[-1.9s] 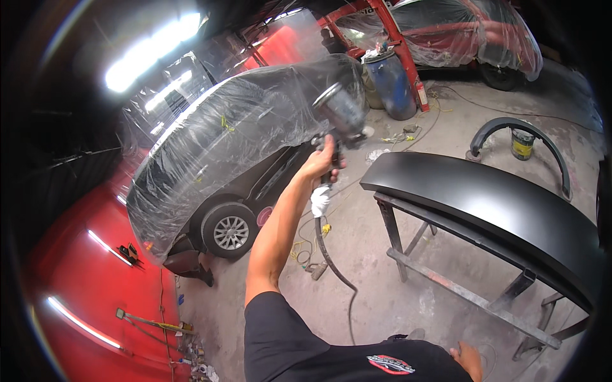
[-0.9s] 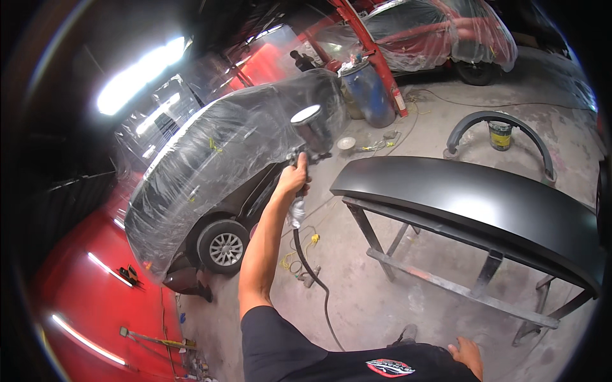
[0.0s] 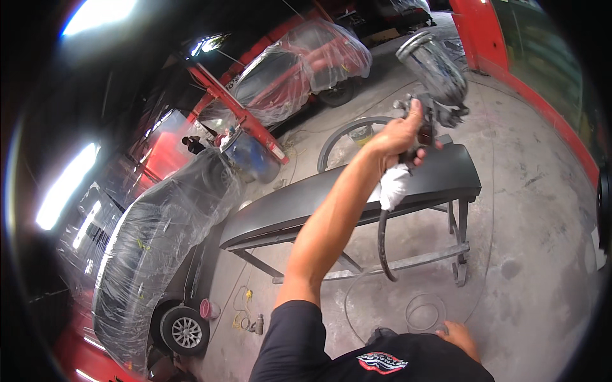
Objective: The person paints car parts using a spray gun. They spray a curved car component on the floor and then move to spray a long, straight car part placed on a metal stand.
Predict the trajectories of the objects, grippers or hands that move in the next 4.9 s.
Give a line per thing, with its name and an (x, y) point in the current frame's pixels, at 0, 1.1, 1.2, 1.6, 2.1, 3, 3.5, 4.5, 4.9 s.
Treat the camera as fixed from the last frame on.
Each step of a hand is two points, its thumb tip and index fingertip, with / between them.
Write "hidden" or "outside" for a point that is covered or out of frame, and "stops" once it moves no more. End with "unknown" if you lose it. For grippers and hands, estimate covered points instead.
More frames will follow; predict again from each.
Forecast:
metal spray gun with paint cup: (429, 99) (280, 201) (340, 187) (495, 190) (233, 231) (186, 267) (187, 234) (214, 219) (216, 262)
long air hose: (384, 263) (312, 338) (335, 329) (405, 301) (292, 322) (254, 307) (229, 286) (247, 276) (227, 294)
left hand: (414, 98)/(430, 132) (277, 218)/(294, 237) (334, 204)/(348, 228) (468, 201)/(467, 235) (230, 241)/(248, 255) (183, 269)/(196, 270) (184, 235)/(193, 239) (211, 225)/(219, 229) (212, 261)/(218, 266)
right hand: (437, 333)/(444, 322) (440, 337)/(445, 325) (441, 336)/(446, 325) (443, 339)/(449, 328) (409, 321)/(413, 309) (317, 297)/(325, 296) (289, 294)/(296, 297) (250, 321)/(258, 326) (259, 323)/(269, 328)

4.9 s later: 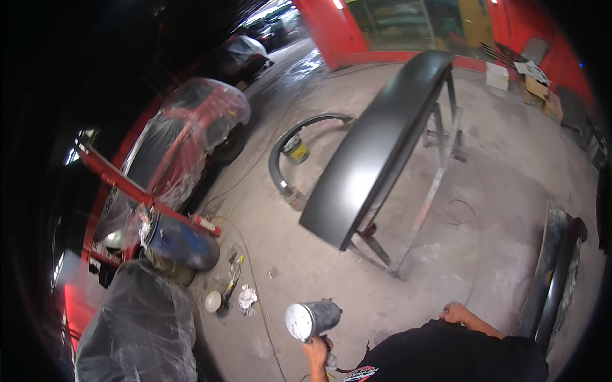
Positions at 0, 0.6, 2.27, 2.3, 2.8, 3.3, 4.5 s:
metal spray gun with paint cup: (314, 325) (462, 201) (453, 25) (451, 25) (406, 32) (381, 37) (349, 62)
long air hose: (346, 371) (471, 233) (493, 94) (491, 95) (464, 105) (430, 101) (394, 121)
left hand: (309, 329)/(320, 331) (460, 205)/(459, 211) (470, 116)/(476, 124) (470, 116)/(477, 125) (482, 104)/(490, 108) (460, 85)/(463, 85) (414, 95)/(414, 95)
right hand: (438, 317)/(444, 311) (498, 227)/(497, 228) (458, 28)/(456, 32) (455, 28)/(454, 32) (413, 33)/(414, 37) (392, 36)/(393, 44) (356, 60)/(360, 67)

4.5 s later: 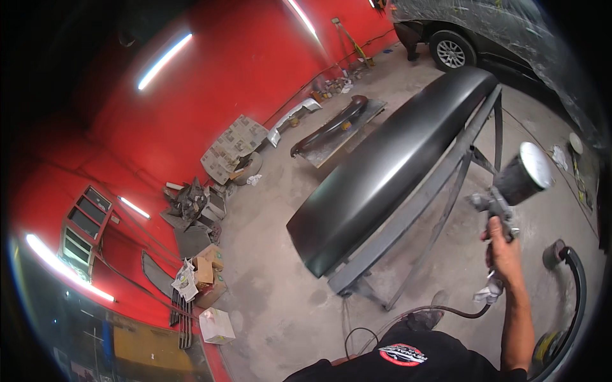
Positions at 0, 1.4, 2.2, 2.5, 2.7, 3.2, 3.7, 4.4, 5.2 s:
metal spray gun with paint cup: (508, 193) (539, 81) (488, 51) (505, 58) (528, 71) (518, 87) (512, 78) (434, 144) (324, 348)
long air hose: (426, 308) (506, 193) (499, 206) (510, 196) (508, 192) (507, 187) (500, 203) (438, 278) outside
left hand: (362, 340)/(356, 350) (451, 206)/(440, 222) (511, 231)/(508, 248) (513, 232)/(510, 248) (505, 232)/(502, 245) (512, 225)/(510, 236) (511, 248)/(509, 259) (478, 316)/(481, 323) outside
right hand: (494, 216)/(487, 238) (535, 85)/(537, 100) (500, 53)/(506, 66) (511, 63)/(517, 75) (526, 75)/(528, 88) (527, 96)/(529, 106) (513, 89)/(513, 101) (447, 165)/(454, 179) (348, 359)/(360, 352)

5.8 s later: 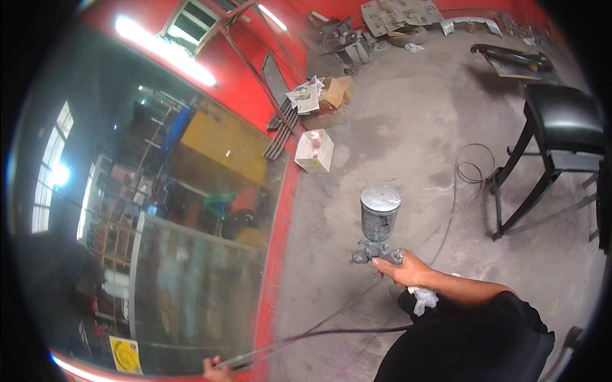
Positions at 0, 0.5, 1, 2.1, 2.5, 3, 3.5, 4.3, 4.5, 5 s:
metal spray gun with paint cup: (378, 234) (285, 228) outside outside outside outside outside outside stops
long air hose: (320, 332) (309, 301) (369, 365) outside outside outside outside outside stops
left hand: (219, 355)/(223, 358) (207, 240)/(204, 240) (303, 311)/(306, 303) outside (484, 348)/(484, 344) (481, 360)/(489, 344) (496, 354)/(497, 350) (493, 362)/(492, 359) stops
right hand: (374, 261)/(386, 275) (278, 267)/(291, 260) outside outside outside outside outside outside stops

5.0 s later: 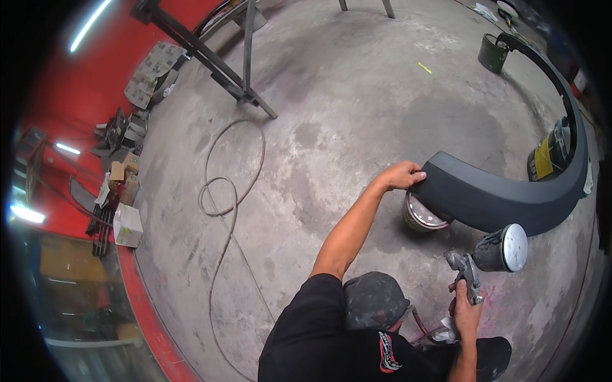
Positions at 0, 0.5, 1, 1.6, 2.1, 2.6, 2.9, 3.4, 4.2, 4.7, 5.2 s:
metal spray gun with paint cup: (483, 260) (484, 261) (481, 262) (484, 263) (482, 263) (484, 264) (533, 287) (523, 281) (543, 289) (581, 305) hidden
long air hose: (419, 321) (420, 316) (415, 308) (415, 306) (413, 306) (413, 304) (438, 298) (451, 316) (499, 335) (544, 349) hidden
curved dark gray fender flare: (574, 177) (572, 180) (572, 180) (571, 185) (565, 187) stops
small green paint can: (424, 213) (426, 216) (415, 201) (421, 201) stops
left hand: (426, 176)/(422, 181) (415, 207)/(406, 204) (423, 208)/(427, 208) (423, 178)/(420, 180) (413, 173)/(408, 179) (397, 166)/(393, 166) (435, 187)/(423, 157) (508, 243)/(526, 227) (555, 210)/(568, 188) (515, 212)/(525, 175) (578, 166)/(577, 134)
right hand: (463, 279)/(454, 290) (461, 280)/(454, 291) (459, 281)/(453, 293) (462, 281)/(454, 292) (460, 281)/(455, 292) (463, 283)/(455, 290) (507, 296)/(494, 296) (499, 300)/(491, 304) (528, 309)/(520, 304) (570, 325)/(560, 325) unknown

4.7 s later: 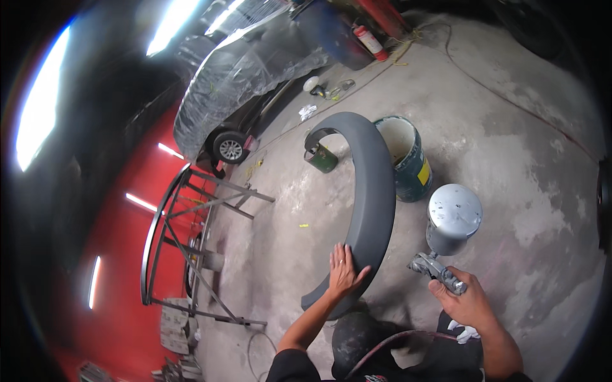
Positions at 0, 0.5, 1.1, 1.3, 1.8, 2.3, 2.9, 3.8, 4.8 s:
metal spray gun with paint cup: (443, 244) (435, 173) (417, 97) (436, 85) (443, 18) (384, 37) (332, 79) (308, 116) (308, 127)
long air hose: (402, 334) (438, 228) (396, 149) (413, 168) (468, 79) (384, 59) (335, 58) (309, 104) (306, 122)
left hand: (369, 266)/(348, 246) (392, 148)/(366, 138) (395, 205)/(364, 211) (405, 253)/(373, 266) (456, 165)/(476, 180) (393, 131)/(379, 147) (351, 121)/(338, 135) (324, 143)/(316, 151) (325, 147)/(317, 159)
right hand: (431, 283)/(441, 285) (438, 197)/(451, 202) (421, 103)/(423, 103) (442, 89)/(444, 93) (452, 11)/(449, 14) (397, 32)/(401, 36) (338, 71)/(347, 69) (308, 108)/(315, 111) (306, 120)/(313, 121)

